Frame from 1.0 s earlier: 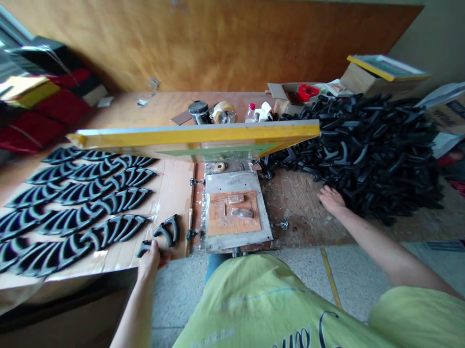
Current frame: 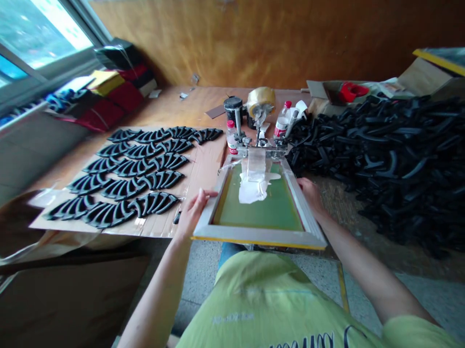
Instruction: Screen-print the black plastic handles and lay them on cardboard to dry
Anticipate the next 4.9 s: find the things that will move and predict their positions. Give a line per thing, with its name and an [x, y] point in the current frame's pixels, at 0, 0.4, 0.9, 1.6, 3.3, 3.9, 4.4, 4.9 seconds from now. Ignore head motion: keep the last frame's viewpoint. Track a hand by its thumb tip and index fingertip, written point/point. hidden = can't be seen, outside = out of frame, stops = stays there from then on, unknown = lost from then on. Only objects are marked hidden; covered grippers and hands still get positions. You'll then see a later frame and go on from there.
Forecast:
yellow-edged printing screen frame: [257, 201] [256, 203] [256, 202] [266, 165] [264, 139] [265, 167] [257, 202] [257, 202]
ink-covered squeegee: [256, 162] [252, 183] [252, 205] [258, 146] [258, 146] [258, 146] [250, 183] [253, 199]
black plastic handle: hidden hidden hidden [258, 206] [179, 222] stops
black plastic handle: hidden hidden hidden hidden [310, 176] [257, 202] hidden hidden
left hand: [205, 189]/[216, 190] [227, 211]/[221, 201] [226, 211]/[224, 204] [187, 154]/[211, 158] [183, 210]/[187, 220] [189, 153]/[210, 166] [225, 210]/[220, 200] [224, 210]/[224, 205]

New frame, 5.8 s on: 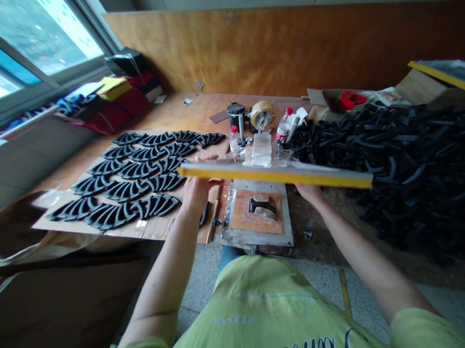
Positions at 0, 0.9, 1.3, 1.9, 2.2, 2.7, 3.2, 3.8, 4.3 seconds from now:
yellow-edged printing screen frame: [269, 172] [284, 140] [284, 140] [284, 140] [284, 140] [284, 140] [284, 140] [262, 198] [257, 204]
ink-covered squeegee: [262, 150] [262, 150] [262, 150] [262, 150] [262, 150] [262, 150] [262, 150] [262, 150] [255, 198]
black plastic handle: [262, 206] [169, 239] hidden hidden hidden hidden hidden hidden hidden
bunch of black plastic handles: hidden hidden hidden [190, 219] [187, 216] [207, 153] stops
black plastic handle: hidden [305, 191] [308, 191] [257, 204] [258, 205] [260, 206] [256, 208] hidden hidden
left hand: [198, 156]/[216, 161] [178, 229]/[190, 234] unknown

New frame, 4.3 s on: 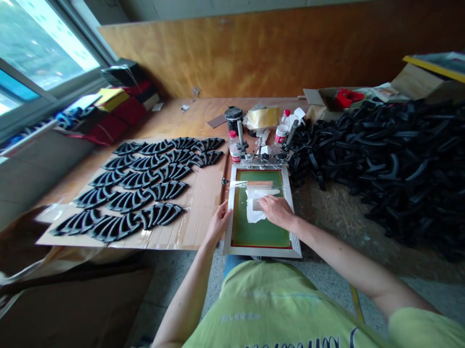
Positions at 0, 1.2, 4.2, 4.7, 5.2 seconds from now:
yellow-edged printing screen frame: [262, 210] [271, 173] [269, 149] stops
ink-covered squeegee: [259, 203] [262, 141] stops
black plastic handle: hidden [265, 210] hidden hidden [209, 213]
black plastic handle: hidden hidden [307, 182] [332, 180] [278, 202]
left hand: [232, 209]/[229, 202] [203, 162]/[221, 164] unknown
right hand: [264, 206]/[262, 208] [286, 184]/[289, 187] [314, 190]/[309, 181] [325, 185]/[323, 185] [275, 204]/[278, 200]

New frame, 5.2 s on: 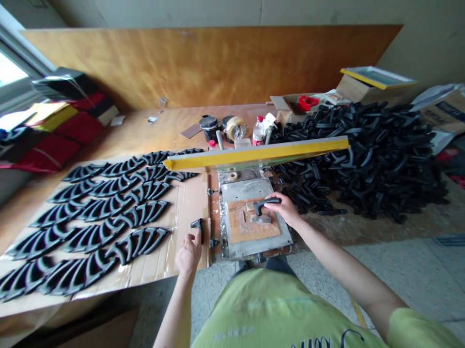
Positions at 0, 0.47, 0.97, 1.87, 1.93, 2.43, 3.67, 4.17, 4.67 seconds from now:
yellow-edged printing screen frame: [254, 158] [254, 158] [256, 214] [251, 213] [252, 213] [257, 205] [263, 147] [256, 146] [255, 213]
ink-covered squeegee: [243, 144] [243, 144] [243, 144] [251, 217] [254, 223] [248, 183] stops
black plastic handle: [267, 203] [251, 212] hidden hidden hidden hidden [189, 229] [189, 231] [189, 234]
black plastic handle: hidden hidden hidden hidden hidden hidden [289, 202] [256, 211] hidden
left hand: [199, 232]/[196, 238] [195, 190]/[200, 192] [207, 211]/[217, 210] [225, 226]/[220, 218] [224, 226]/[220, 218] [203, 203]/[214, 201] [197, 233]/[192, 241] [180, 160]/[198, 176] [214, 220]/[219, 217]
right hand: [265, 206]/[266, 201] [253, 215]/[245, 212] [280, 191]/[278, 194] [259, 217]/[252, 219] [258, 220]/[252, 223] [275, 165]/[274, 161] [292, 204]/[283, 199] [264, 208]/[253, 208] [282, 194]/[284, 188]

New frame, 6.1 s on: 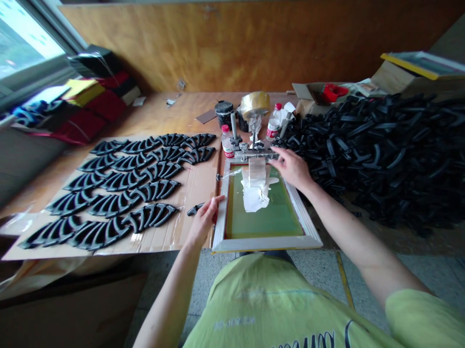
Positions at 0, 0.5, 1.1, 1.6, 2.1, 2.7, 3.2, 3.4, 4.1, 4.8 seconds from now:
yellow-edged printing screen frame: [262, 203] [272, 135] [272, 135] [272, 135] [264, 195] [255, 202] [256, 202] [257, 203] [272, 138] [272, 138]
ink-covered squeegee: [257, 171] [257, 171] [257, 171] [257, 171] [257, 171] [260, 209] [259, 207] [253, 182] hidden hidden
black plastic handle: hidden [259, 202] hidden hidden hidden [188, 221] stops
black plastic handle: hidden hidden [312, 188] [260, 202] hidden hidden hidden hidden [257, 199] [182, 225]
left hand: [216, 199]/[224, 198] [207, 160]/[221, 160] unknown
right hand: [273, 160]/[273, 148] [265, 202]/[268, 202] [311, 192]/[307, 189] [270, 203]/[260, 199] [288, 185]/[288, 181] [265, 208]/[261, 210] [262, 210]/[255, 208] [257, 182]/[253, 167] [263, 201]/[266, 205] [302, 194]/[305, 180]

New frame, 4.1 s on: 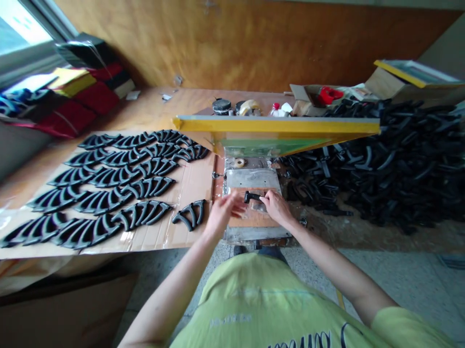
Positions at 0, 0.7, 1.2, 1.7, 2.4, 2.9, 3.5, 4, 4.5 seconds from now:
yellow-edged printing screen frame: [269, 134] [269, 134] [269, 134] [255, 201] [254, 200] [256, 201] [276, 131] stops
ink-covered squeegee: hidden hidden hidden [255, 172] [257, 200] [250, 180] hidden hidden hidden
black plastic handle: [254, 197] [175, 224] stops
black plastic handle: hidden [296, 188] [256, 200] hidden hidden hidden [255, 200] [176, 230] hidden
black plastic handle: hidden hidden hidden hidden hidden hidden hidden [286, 191] [296, 190]
left hand: [236, 190]/[241, 195] [180, 225]/[185, 234] [192, 157]/[204, 158] [219, 204]/[221, 198] [224, 210]/[222, 204] [221, 205]/[219, 198] [209, 162]/[222, 162] [191, 223]/[194, 230] unknown
right hand: [259, 200]/[262, 203] [297, 194]/[300, 180] [258, 199]/[263, 198] [285, 174]/[286, 169] [260, 206]/[256, 209] [254, 178]/[251, 163] [261, 200]/[263, 201] [288, 190]/[278, 188] [299, 190]/[290, 186]

